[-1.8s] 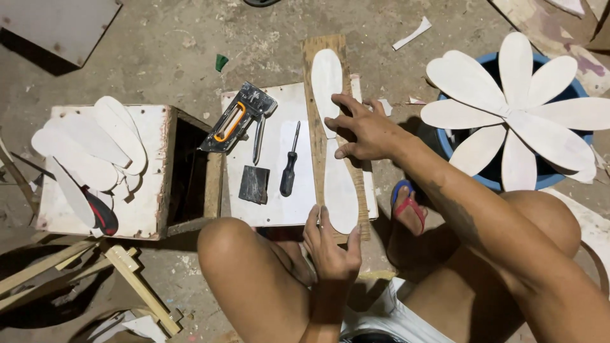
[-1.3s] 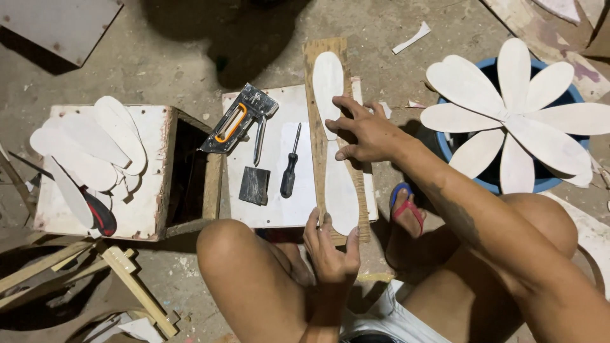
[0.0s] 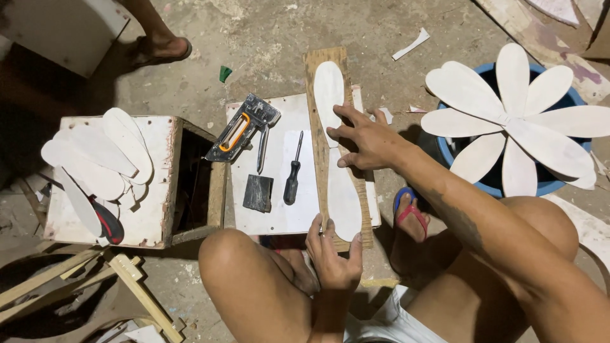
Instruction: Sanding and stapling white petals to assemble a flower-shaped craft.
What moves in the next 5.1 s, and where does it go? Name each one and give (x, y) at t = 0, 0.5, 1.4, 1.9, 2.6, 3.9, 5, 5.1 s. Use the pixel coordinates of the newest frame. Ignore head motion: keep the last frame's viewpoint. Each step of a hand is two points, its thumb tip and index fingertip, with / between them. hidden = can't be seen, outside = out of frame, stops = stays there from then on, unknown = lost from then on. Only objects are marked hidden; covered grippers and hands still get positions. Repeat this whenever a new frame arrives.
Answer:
staple gun with orange-trimmed handle: (244, 129) (244, 129) (244, 129) (248, 121) (250, 132) (269, 164) (293, 198) (295, 199)
left hand: (358, 236)/(334, 223) (358, 235)/(333, 222) (358, 236)/(333, 222) (242, 146)/(234, 139) (240, 159)/(249, 126) (256, 177)/(253, 170) (281, 201)/(280, 187) (283, 203)/(283, 189)

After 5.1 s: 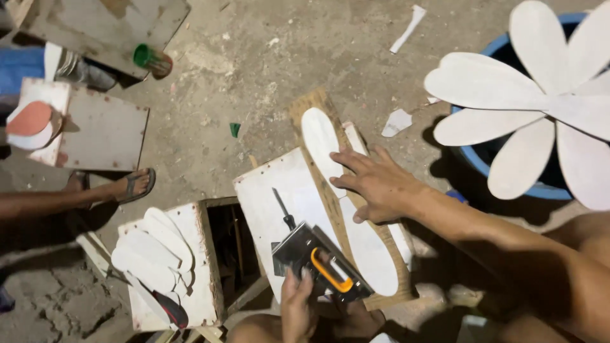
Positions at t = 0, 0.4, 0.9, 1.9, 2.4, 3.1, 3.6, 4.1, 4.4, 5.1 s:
staple gun with orange-trimmed handle: (319, 264) (293, 223) (319, 220) (275, 218) (324, 214) stops
left hand: (309, 272)/(307, 252) (281, 229)/(283, 213) (297, 251)/(320, 206) (283, 242)/(274, 216) (306, 238)/(326, 209) (303, 231)/(328, 201) (300, 231)/(327, 202) (312, 227)/(325, 202) (311, 226)/(323, 201) (313, 227)/(319, 208)

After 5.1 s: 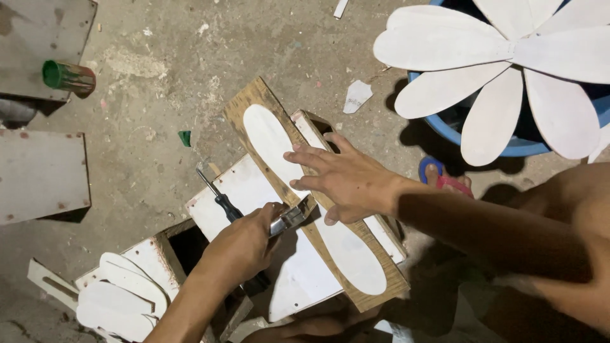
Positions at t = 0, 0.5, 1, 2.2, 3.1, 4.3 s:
staple gun with orange-trimmed handle: (288, 218) (290, 224) (279, 230) (287, 225) (277, 236) (288, 221)
left hand: (277, 242)/(280, 218) (286, 241)/(271, 226) (277, 251)/(272, 238) (284, 250)/(271, 227) (260, 265)/(268, 253) (260, 254)/(274, 234)

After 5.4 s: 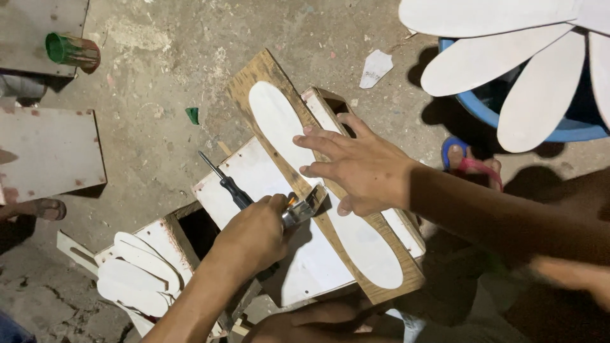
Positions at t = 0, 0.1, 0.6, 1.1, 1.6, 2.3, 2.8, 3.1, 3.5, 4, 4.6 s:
staple gun with orange-trimmed handle: (300, 209) (297, 207) (295, 210) outside (253, 326) outside stops
narrow hand saw with red and black handle: hidden hidden hidden (160, 326) (160, 326) (153, 333) (147, 338) outside outside outside (231, 324)
left hand: (290, 231)/(283, 215) (290, 234)/(282, 213) (286, 233)/(279, 219) (217, 250)/(199, 238) (282, 214)/(266, 213) (129, 342)/(140, 338) (190, 336)/(157, 336) outside unknown
right hand: (344, 213)/(303, 171) (343, 214)/(302, 171) (344, 215)/(302, 171) (320, 208)/(307, 170) (311, 193)/(304, 169) (320, 193)/(312, 162) (316, 188)/(308, 157) (317, 187)/(312, 160) (303, 190)/(298, 160) (298, 241)/(270, 216) (286, 262)/(279, 227)

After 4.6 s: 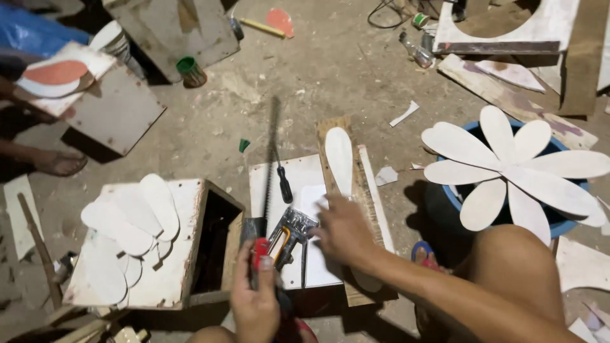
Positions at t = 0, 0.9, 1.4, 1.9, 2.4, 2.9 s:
narrow hand saw with red and black handle: (262, 242) (303, 282) (315, 274) (324, 271) (331, 271) (327, 265)
left hand: (266, 265)/(255, 247) (299, 302)/(298, 277) (314, 302)/(306, 276) (320, 289)/(311, 269) (327, 292)/(323, 274) (326, 281)/(310, 258)
right hand: (307, 236)/(314, 210) (346, 228)/(351, 202) (338, 254)/(366, 211) (356, 279)/(369, 222) (351, 245)/(348, 215) (352, 220)/(357, 199)

